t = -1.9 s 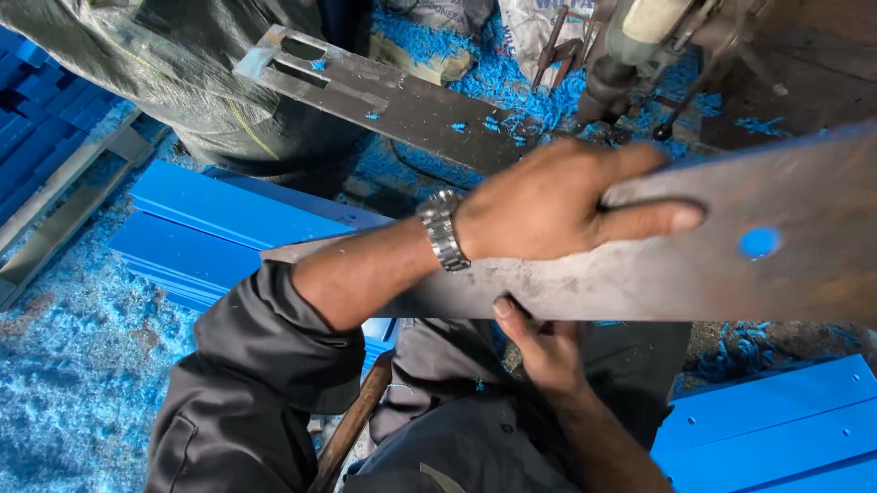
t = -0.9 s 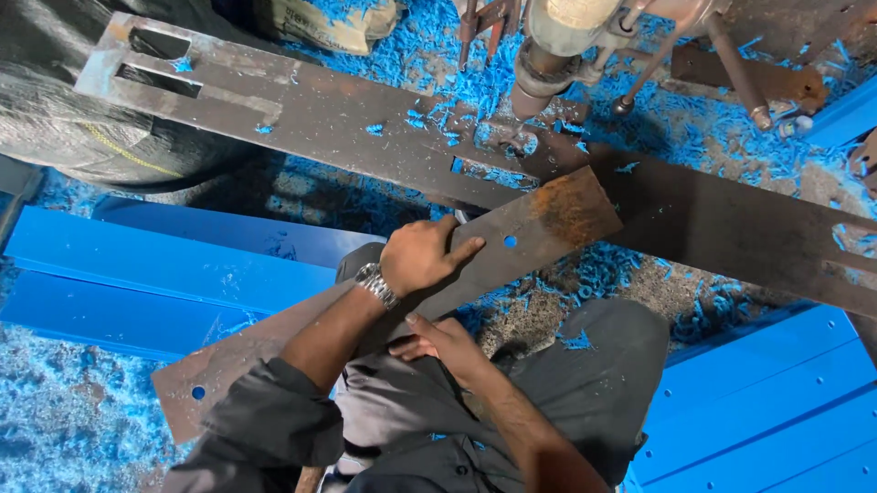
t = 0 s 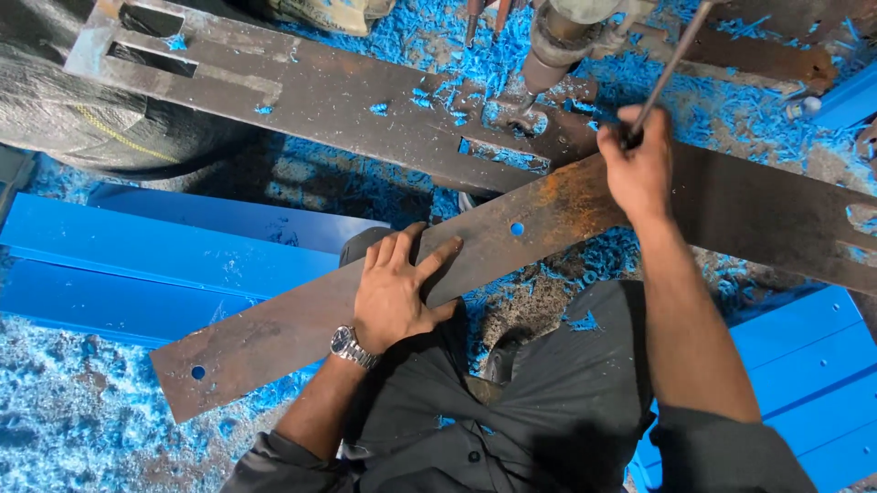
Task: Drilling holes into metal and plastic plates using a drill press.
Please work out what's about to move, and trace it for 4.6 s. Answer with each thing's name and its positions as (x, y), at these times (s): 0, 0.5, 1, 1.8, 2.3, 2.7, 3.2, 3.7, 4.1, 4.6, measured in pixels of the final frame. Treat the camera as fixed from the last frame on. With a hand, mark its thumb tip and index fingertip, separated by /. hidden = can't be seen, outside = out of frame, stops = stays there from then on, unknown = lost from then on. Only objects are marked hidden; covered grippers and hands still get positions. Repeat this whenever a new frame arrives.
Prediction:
rusty metal template plate: (395, 282) (409, 258) (412, 207) (421, 200) (427, 198) (422, 199) (422, 196) (426, 194) stops
drill press feed handle: (674, 62) (671, 39) (729, 63) (719, 65) (692, 75) (678, 79) (670, 81) (673, 76) (668, 65) (675, 55)
left hand: (452, 304)/(458, 235) (469, 268)/(469, 198) (484, 205)/(479, 133) (503, 176)/(489, 92) (511, 176)/(496, 93) (506, 177)/(491, 92) (505, 173)/(489, 89) (509, 173)/(491, 90) stops
right hand: (606, 127)/(630, 111) (843, 68)/(798, 70) (748, 124)/(770, 109) (676, 157)/(687, 150) (648, 159)/(647, 163) (640, 160)/(640, 164) (627, 153)/(632, 161) (626, 139)/(636, 156) (625, 123)/(635, 133) (626, 117)/(643, 121)

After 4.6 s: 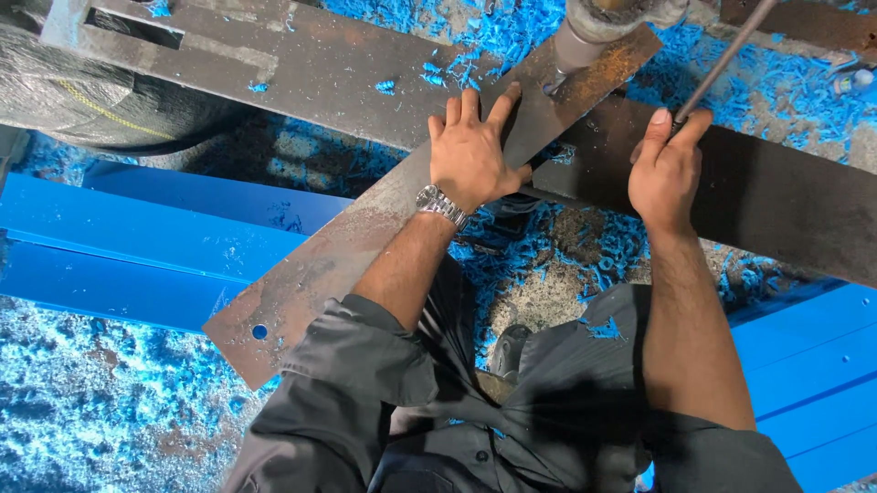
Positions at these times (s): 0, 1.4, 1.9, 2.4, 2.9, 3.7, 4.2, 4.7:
rusty metal template plate: (436, 196) (432, 188) (435, 179) (435, 171) (436, 186) (429, 196) (431, 193) (435, 199)
drill press feed handle: (724, 58) (734, 5) outside (785, 131) (750, 78) outside (759, 4) (760, 6)
left hand: (524, 174)/(511, 80) (522, 168)/(509, 73) (522, 163)/(509, 66) (524, 160)/(508, 63) (525, 169)/(507, 77) stops
right hand: (656, 115)/(675, 118) (681, 57)/(735, 41) (691, 23)/outside outside outside/(744, 26) (746, 20)/(739, 52) (745, 25)/(735, 51) (745, 3)/(729, 29)

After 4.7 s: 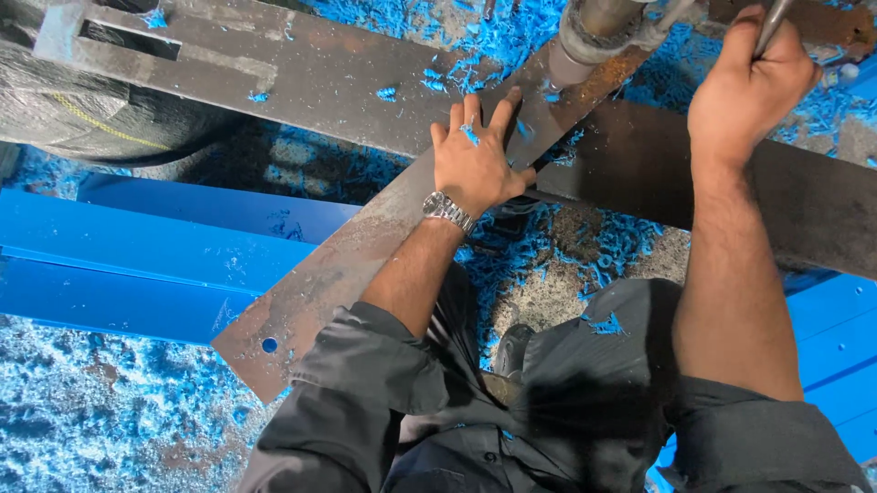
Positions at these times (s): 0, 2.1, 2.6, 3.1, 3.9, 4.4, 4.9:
rusty metal template plate: (440, 204) (431, 203) (446, 253) (473, 312) (495, 335) (490, 377) (482, 384)
drill press feed handle: (774, 23) (775, 11) (760, 55) (687, 112) stops
left hand: (531, 178)/(514, 88) (524, 186)/(515, 93) (534, 303)/(562, 224) (549, 407)/(614, 353) (466, 424)/(516, 366) (462, 461)/(512, 416) (451, 469)/(508, 426)
right hand: (753, 16)/(736, 41) outside outside/(812, 1) (712, 340)/(738, 336) (734, 404)/(738, 412) (731, 456)/(739, 464) (740, 470)/(754, 476)

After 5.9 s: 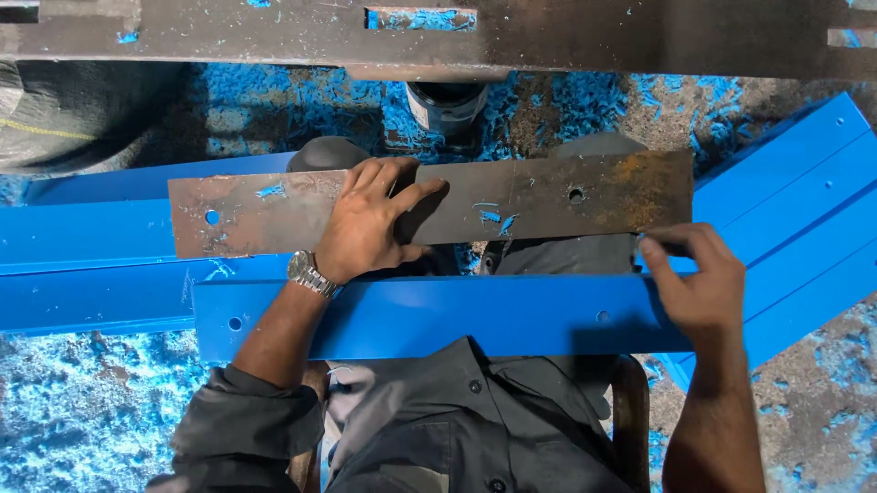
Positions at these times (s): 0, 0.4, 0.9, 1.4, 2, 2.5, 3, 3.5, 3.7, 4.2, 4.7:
blue plastic strip with two holes: (445, 315) (456, 304) (448, 303) (589, 340) (694, 354) (701, 257) (738, 240) (783, 229) (773, 229) stops
left hand: (418, 256)/(442, 182) (534, 250)/(539, 207) (340, 280)/(331, 250) (389, 249)/(372, 228) (641, 269)/(656, 243) (710, 301)/(703, 283) (720, 300)/(704, 283) (707, 309)/(696, 291) (706, 310)/(694, 292) stops
right hand: (646, 240)/(658, 231) (523, 296)/(542, 264) (470, 281)/(515, 269) (637, 329)/(666, 339) (698, 387)/(693, 382) (699, 263)/(676, 298) (712, 245)/(692, 267) (615, 247)/(679, 263) (622, 243)/(682, 262) (640, 235)/(700, 254) (644, 234)/(698, 254)

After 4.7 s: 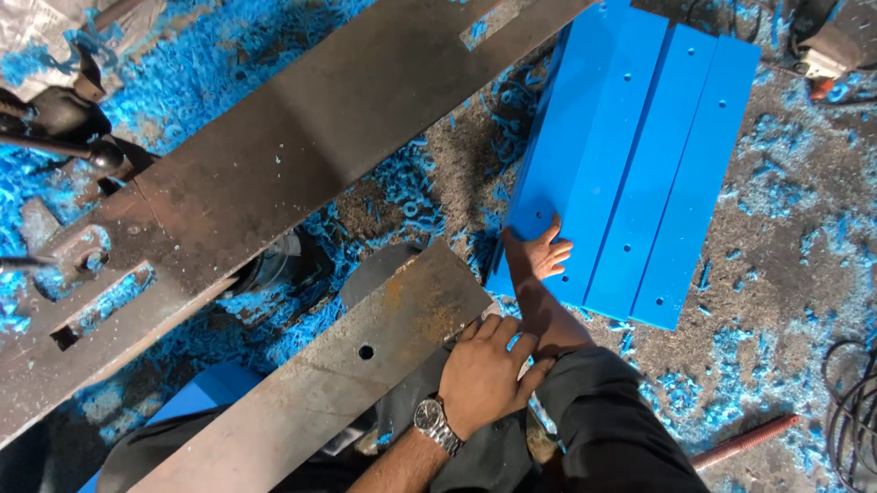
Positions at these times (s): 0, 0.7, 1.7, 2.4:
rusty metal template plate: (267, 429) (267, 429) (275, 377) (278, 376)
left hand: (545, 367)/(529, 345) (535, 379)/(526, 362) outside outside
right hand: (505, 231)/(560, 216) (543, 213)/(556, 221) outside/(155, 487) outside/(171, 479)

